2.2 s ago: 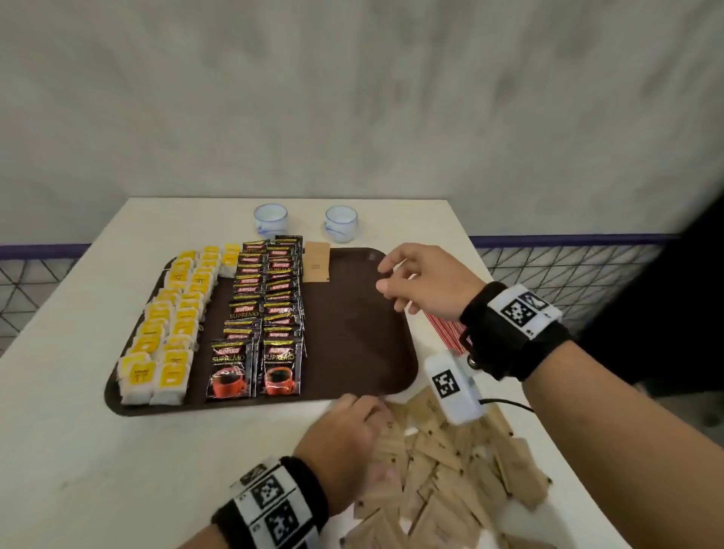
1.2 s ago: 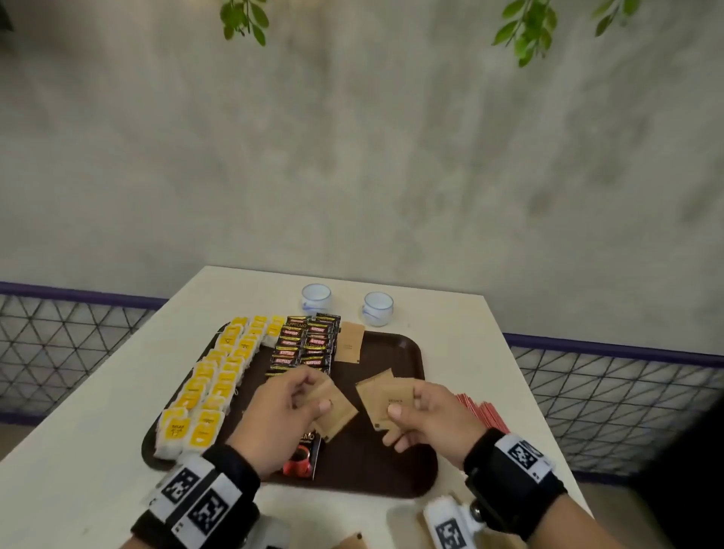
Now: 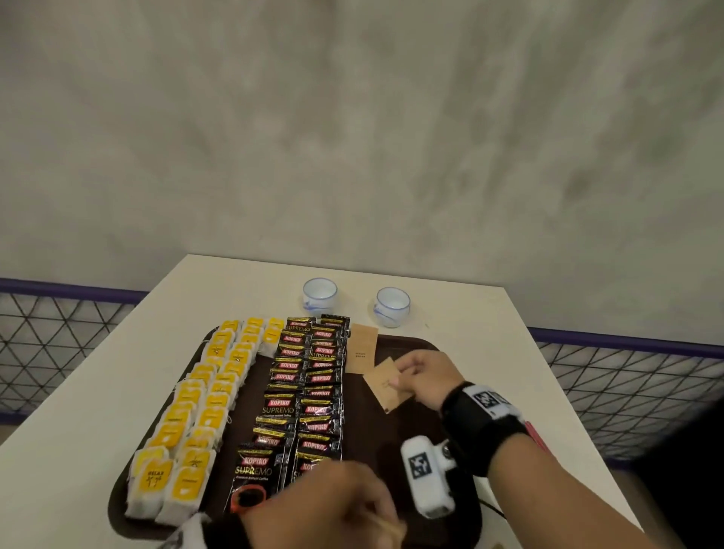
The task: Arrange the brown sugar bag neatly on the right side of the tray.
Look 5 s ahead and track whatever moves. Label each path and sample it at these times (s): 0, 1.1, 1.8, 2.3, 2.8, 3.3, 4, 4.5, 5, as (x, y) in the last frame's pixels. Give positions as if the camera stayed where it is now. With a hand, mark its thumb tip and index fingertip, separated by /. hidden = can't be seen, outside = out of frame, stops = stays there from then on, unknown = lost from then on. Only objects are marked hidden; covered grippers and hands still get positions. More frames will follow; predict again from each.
brown sugar packet: (387, 385) (363, 354) stops
brown sugar packet: (386, 525) (355, 367) (366, 385) (361, 379) stops
brown sugar packet: hidden hidden hidden hidden hidden hidden outside (386, 415) (369, 401)
brown sugar packet: hidden hidden hidden hidden hidden hidden (374, 537) (286, 431) (270, 425)
left hand: (391, 509)/(398, 513) (342, 361)/(349, 342) (340, 347)/(341, 341) (343, 360)/(342, 350) outside outside (376, 541)/(377, 545) (284, 436)/(290, 409) (271, 430)/(282, 403)
right hand: (389, 384)/(392, 377) (370, 339)/(367, 346) (372, 382)/(378, 371) (368, 368)/(381, 361) (409, 361)/(413, 358) (412, 516)/(414, 503) outside (410, 407)/(400, 401) (387, 386)/(382, 377)

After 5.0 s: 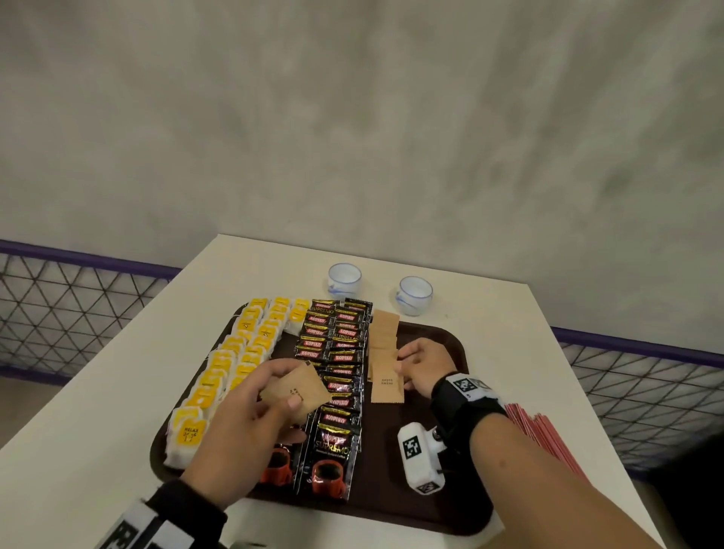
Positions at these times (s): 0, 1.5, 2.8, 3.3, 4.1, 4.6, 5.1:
brown sugar packet: (297, 392) (391, 372) (378, 375) stops
brown sugar packet: hidden hidden outside outside (388, 396) (384, 387) (381, 406)
brown sugar packet: hidden hidden outside outside (301, 508) (301, 487) (303, 491)
left hand: (298, 397)/(310, 372) (330, 384)/(320, 353) outside/(370, 537) outside (300, 516)/(318, 467) (301, 493)/(311, 459) (307, 494)/(314, 432)
right hand: (405, 370)/(401, 360) (397, 375)/(399, 368) (398, 374)/(411, 366) outside (396, 393)/(397, 378) (393, 377)/(387, 367) (387, 395)/(386, 382)

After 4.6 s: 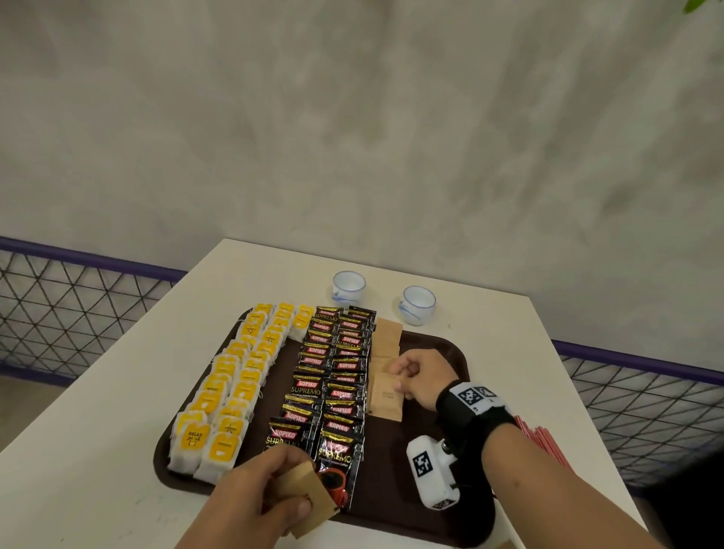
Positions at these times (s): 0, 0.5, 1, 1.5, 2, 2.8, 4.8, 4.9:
brown sugar packet: (387, 397) (383, 416) (382, 412) (385, 399) (385, 399) hidden hidden hidden
brown sugar packet: (304, 498) (307, 501) (317, 500) (372, 455) (387, 430) (383, 421) stops
left hand: (305, 504)/(315, 469) (311, 505)/(320, 443) (322, 501)/(329, 447) (367, 462)/(360, 426) (334, 453)/(330, 430) (321, 460)/(319, 443) unknown
right hand: (396, 388)/(391, 378) (389, 406)/(389, 393) (388, 395)/(396, 387) (375, 468)/(370, 441) (387, 442)/(404, 414) (377, 443)/(385, 402) unknown

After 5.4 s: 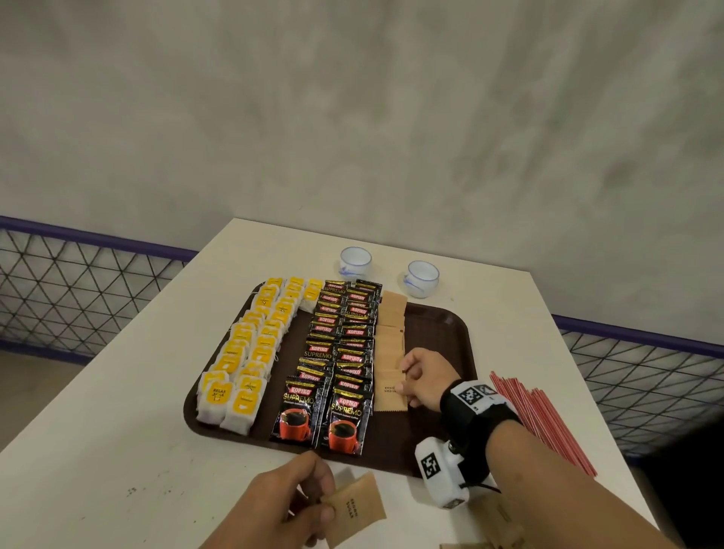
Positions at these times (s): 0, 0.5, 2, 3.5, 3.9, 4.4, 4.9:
brown sugar packet: (353, 508) (359, 477) (393, 405) (386, 402) stops
left hand: (327, 504)/(333, 492) (335, 475)/(339, 470) (338, 468)/(328, 445) outside/(487, 529) outside/(462, 547) outside outside
right hand: (396, 388)/(401, 373) (394, 383)/(400, 369) (400, 393)/(409, 385) (512, 519)/(516, 491) outside outside outside

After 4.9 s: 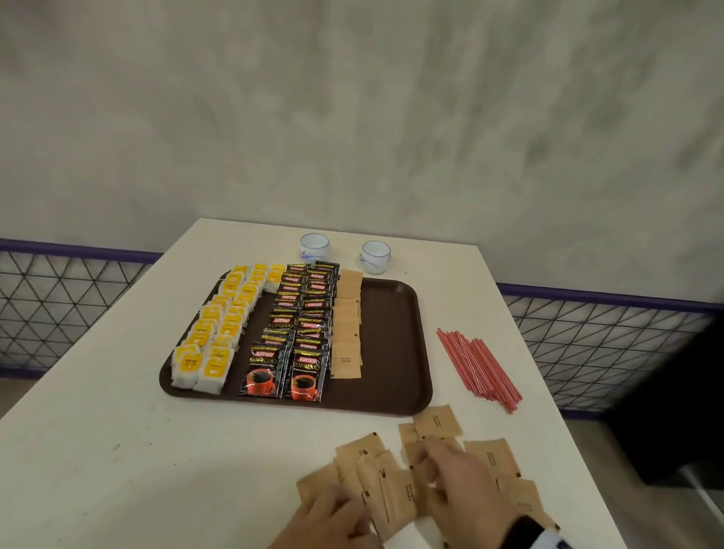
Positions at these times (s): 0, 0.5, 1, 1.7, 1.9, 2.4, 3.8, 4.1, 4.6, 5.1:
brown sugar packet: hidden hidden (439, 458) (364, 368) (356, 369) (343, 371) (335, 351) (335, 351) hidden hidden
brown sugar packet: hidden (336, 505) (331, 491) (285, 406) (278, 386) (267, 371) (341, 358) (340, 370) (335, 368) (310, 333)
brown sugar packet: hidden hidden hidden hidden (266, 449) (266, 449) (266, 449) (275, 443) (278, 440) (314, 399)
left hand: outside (299, 503)/(320, 484) (350, 500)/(343, 464) (286, 414)/(290, 412) (281, 398)/(291, 393) (278, 388)/(288, 384) (292, 379)/(295, 366) (294, 460)/(292, 413) (282, 450)/(288, 415) (308, 405)/(319, 389)
right hand: (420, 477)/(407, 459) (447, 540)/(431, 501) (440, 464)/(438, 471) (373, 375)/(375, 358) (363, 376)/(366, 358) (357, 374)/(362, 354) (367, 377)/(366, 366) (365, 387)/(367, 374) (355, 383)/(364, 372) (320, 397)/(320, 377)

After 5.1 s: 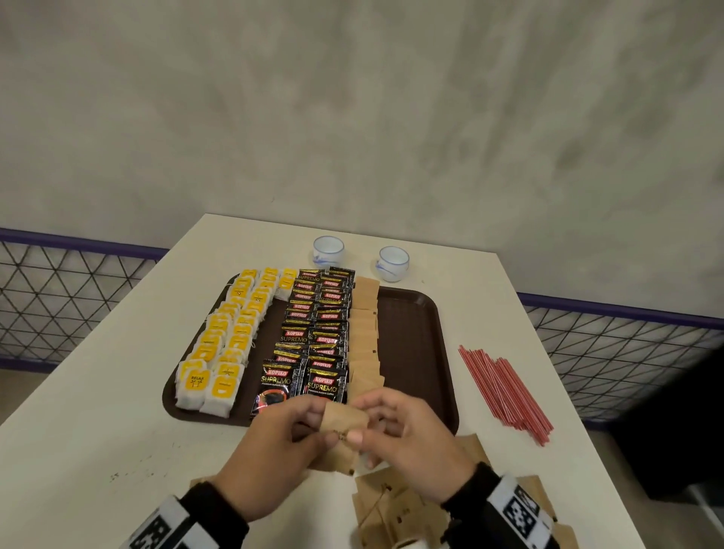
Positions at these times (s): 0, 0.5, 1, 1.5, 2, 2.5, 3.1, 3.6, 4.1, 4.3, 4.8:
brown sugar packet: (339, 437) (382, 410) (365, 409) (364, 407) (371, 409) stops
brown sugar packet: hidden hidden hidden hidden (401, 510) (414, 494) (408, 417) (416, 309) (399, 295) (393, 296) (404, 288)
small stack of brown sugar packets: hidden (283, 480) (283, 480) (283, 480) (291, 469) (294, 493) (376, 408) (349, 413) (344, 379) stops
left hand: (331, 441)/(344, 423) (304, 441)/(308, 425) (299, 443)/(304, 428) (292, 440)/(290, 422) (309, 480)/(288, 447) (319, 514)/(302, 486) (378, 396)/(395, 389) (350, 403)/(354, 401) (352, 385)/(353, 368) (354, 390)/(356, 370) (353, 387)/(356, 363)
right hand: (346, 435)/(345, 411) (387, 406)/(391, 391) (366, 406)/(364, 386) (375, 394)/(376, 374) (393, 536)/(388, 468) (414, 493)/(418, 485) (414, 417)/(411, 394) (421, 318)/(424, 307) (406, 303)/(409, 290) (399, 301)/(405, 290) (410, 289)/(408, 281)

